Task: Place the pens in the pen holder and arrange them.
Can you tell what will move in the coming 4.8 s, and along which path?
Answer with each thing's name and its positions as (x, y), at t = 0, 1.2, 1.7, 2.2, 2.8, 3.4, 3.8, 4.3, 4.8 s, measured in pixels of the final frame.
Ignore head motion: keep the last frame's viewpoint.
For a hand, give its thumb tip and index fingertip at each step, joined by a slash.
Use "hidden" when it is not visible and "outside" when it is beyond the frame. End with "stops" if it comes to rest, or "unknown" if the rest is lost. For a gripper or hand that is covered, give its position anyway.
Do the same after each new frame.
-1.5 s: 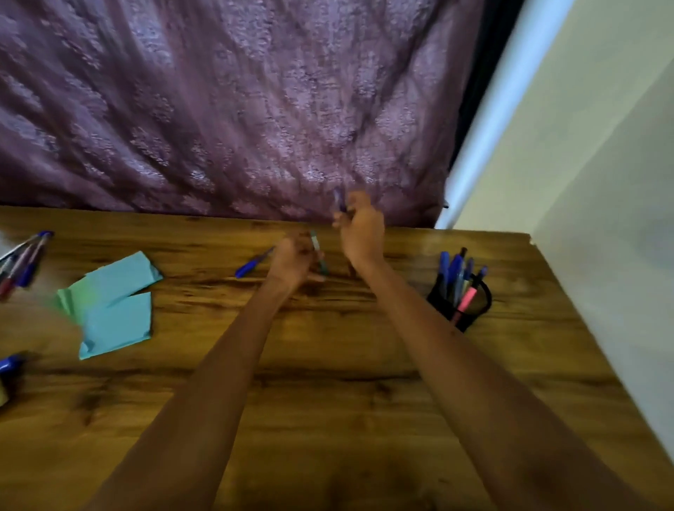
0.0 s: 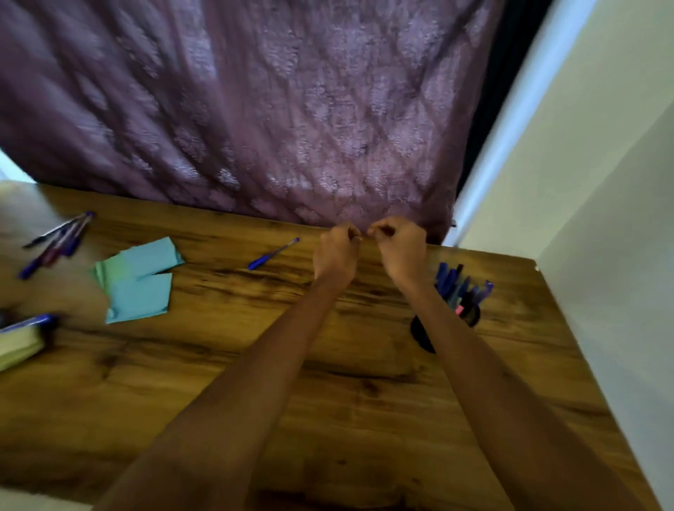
blue-capped ballpoint pen: (273, 254) (293, 255) (124, 230) (99, 234) (144, 211) (460, 239) (465, 280) hidden hidden
slim dark-capped pen with blue end: (52, 232) (52, 232) (52, 232) (62, 225) (135, 191) (442, 233) (447, 276) hidden hidden
black mesh pen holder: (442, 322) (442, 322) (442, 322) (442, 322) (442, 322) (442, 322) (442, 322) (431, 316) (233, 243)
left hand: (356, 236)/(358, 236) (256, 236)/(267, 228) (68, 235)/(74, 234) (43, 227)/(46, 230) (124, 193)/(119, 203) (430, 247)/(430, 243) (435, 303)/(438, 298) (422, 290)/(419, 295) (220, 220)/(217, 228)
right hand: (375, 230)/(369, 229) (289, 259)/(276, 239) (126, 236)/(126, 241) (98, 228)/(103, 231) (164, 201)/(155, 202) (475, 237)/(469, 239) (455, 278)/(462, 277) (459, 308)/(457, 317) (259, 230)/(266, 234)

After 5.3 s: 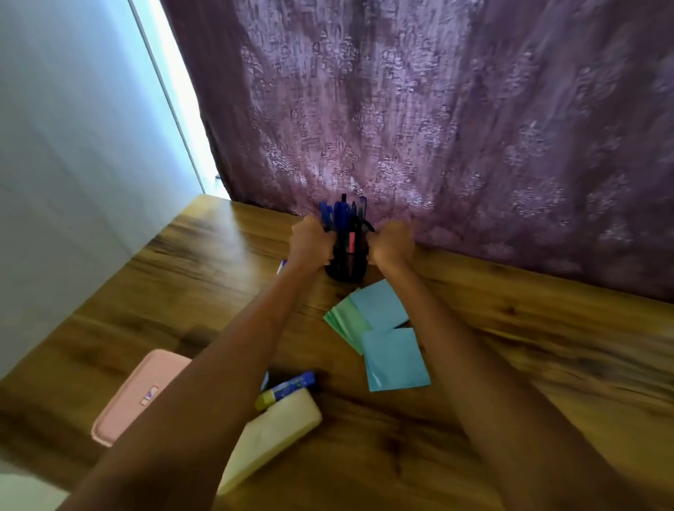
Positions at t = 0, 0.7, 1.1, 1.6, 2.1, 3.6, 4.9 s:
blue-capped ballpoint pen: (281, 268) (281, 268) (260, 294) (276, 221) (319, 221) hidden hidden
blue-capped ballpoint pen: (299, 263) (299, 263) (295, 265) (322, 229) (347, 222) hidden hidden
red ballpoint pen: (286, 277) (286, 277) (286, 277) (286, 277) hidden (345, 225) outside
black mesh pen holder: (348, 254) (321, 250) (321, 250) (321, 250) (321, 250) (333, 254) outside
left hand: (331, 236)/(328, 241) (267, 278)/(261, 277) (266, 282)/(263, 277) (279, 216)/(281, 224) (324, 224)/(320, 228) (320, 233)/(312, 232) outside
right hand: (368, 232)/(370, 239) (292, 251)/(296, 263) (293, 260)/(298, 270) (303, 247)/(304, 245) (348, 233)/(347, 236) (359, 243)/(357, 255) outside

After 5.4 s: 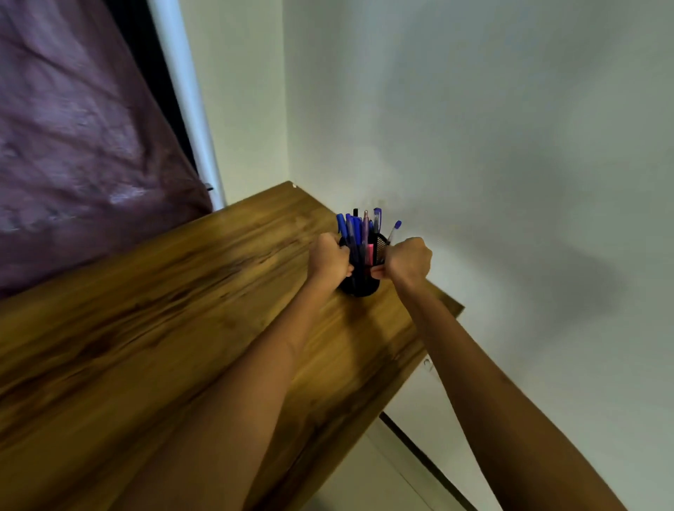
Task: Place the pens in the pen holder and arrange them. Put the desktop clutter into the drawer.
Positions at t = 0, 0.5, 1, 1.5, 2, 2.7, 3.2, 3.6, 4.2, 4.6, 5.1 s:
red ballpoint pen: (365, 232) (398, 227) hidden hidden hidden hidden hidden hidden hidden hidden hidden
black mesh pen holder: (361, 268) (396, 259) (386, 260) (364, 289) hidden hidden hidden hidden hidden hidden hidden
left hand: (339, 249)/(346, 250) (374, 245)/(370, 236) (350, 235)/(350, 234) (63, 320)/(69, 333) outside unknown
right hand: (393, 248)/(387, 256) (419, 248)/(413, 254) (402, 221)/(402, 223) (127, 305)/(120, 313) outside unknown

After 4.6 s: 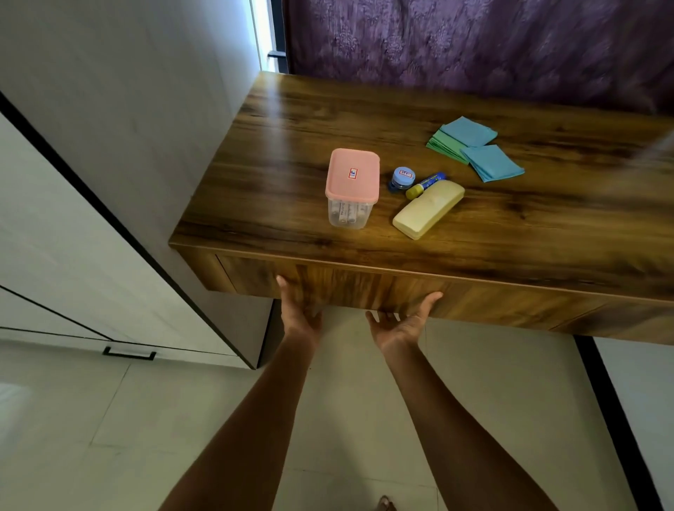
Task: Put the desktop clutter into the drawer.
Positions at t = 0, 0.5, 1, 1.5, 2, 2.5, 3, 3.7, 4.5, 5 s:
wooden desk drawer: (384, 292) (397, 305) (404, 352) (406, 385) (409, 441) (410, 460) (405, 463) stops
clear box with pink lid: (352, 185) (352, 185) (352, 185) (352, 185) (352, 185) (352, 185) (352, 185) (348, 183) (275, 328) (271, 319)
left hand: (284, 275)/(301, 280) (267, 294)/(296, 302) (302, 321)/(255, 312) (325, 379)/(313, 355) (341, 450)/(314, 412) (358, 478)/(312, 437) (313, 268)/(311, 262) (324, 193)/(320, 192) (230, 340)/(238, 337) (249, 282)/(248, 284)
right hand: (432, 289)/(404, 298) (437, 310)/(398, 315) (437, 352)/(482, 346) (415, 386)/(431, 369) (411, 458)/(435, 444) (408, 491)/(434, 455) (404, 261)/(400, 260) (367, 190)/(368, 196) (300, 336)/(299, 339) (298, 311)/(302, 331)

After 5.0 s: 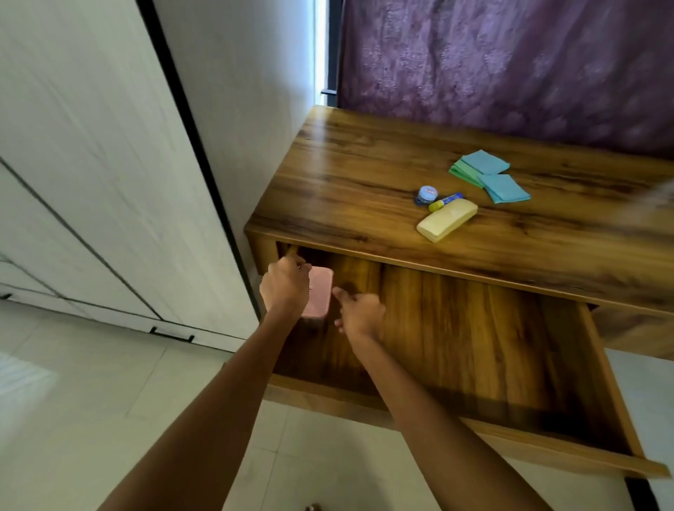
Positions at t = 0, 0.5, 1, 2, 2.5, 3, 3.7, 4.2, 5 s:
clear box with pink lid: (316, 293) (311, 293) (311, 293) (311, 293) (311, 293) (317, 297) (314, 296) (316, 299) (295, 349)
pale yellow case: (447, 219) (445, 217) (443, 224) (381, 236) (304, 286) (292, 291) (299, 312) (290, 307) (294, 288)
blue and yellow glue stick: (445, 201) (445, 201) (445, 201) (445, 195) (358, 280) (338, 287) (353, 299) (337, 304) (331, 334)
left hand: (305, 261)/(301, 264) (438, 230)/(418, 202) (437, 238)/(425, 212) (388, 259)/(367, 230) (313, 306)/(287, 283) (310, 301)/(276, 282) (311, 334)/(286, 304) (304, 326)/(272, 304) (314, 308)/(279, 287)
right hand: (338, 287)/(341, 303) (468, 207)/(474, 192) (466, 190)/(456, 182) (441, 205)/(445, 194) (336, 280)/(348, 288) (322, 298)/(331, 295) (342, 280)/(342, 291) (319, 304)/(325, 305) (307, 351)/(313, 341)

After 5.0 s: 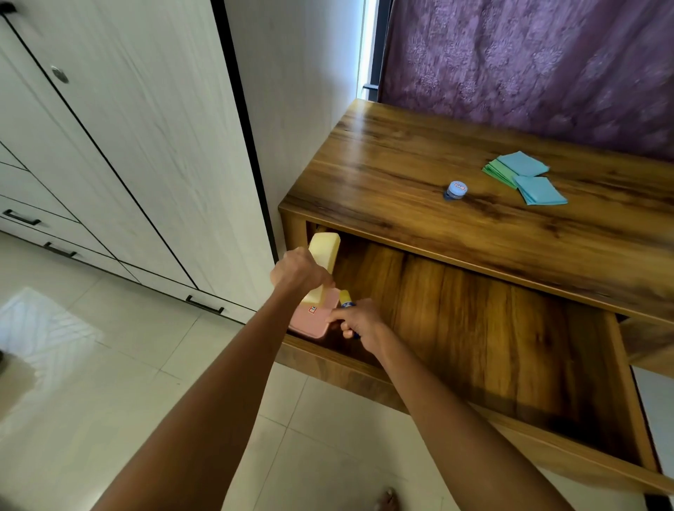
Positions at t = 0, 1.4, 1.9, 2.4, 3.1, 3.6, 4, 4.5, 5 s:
clear box with pink lid: (314, 314) (314, 299) stops
pale yellow case: (319, 263) (333, 262) stops
blue and yellow glue stick: (349, 310) (352, 264) (360, 274) (350, 281) (343, 279) hidden hidden hidden (355, 275)
small round jar with blue lid: (456, 190) (456, 190) (456, 190) (456, 190) (456, 190) (456, 190) (459, 190) (418, 176) (384, 186)
left hand: (336, 281)/(306, 260) (330, 242)/(332, 236) (330, 245)/(331, 238) (329, 245)/(331, 238) (335, 244)/(337, 237) (424, 192)/(427, 183) (463, 201)/(455, 173) (427, 182)/(416, 169) (396, 193)/(385, 180)
right hand: (325, 321)/(332, 313) (333, 259)/(346, 266) (364, 265)/(358, 266) (347, 275)/(359, 277) (346, 273)/(355, 277) (456, 207)/(453, 210) (488, 200)/(493, 190) (453, 195)/(445, 172) (443, 192)/(439, 182)

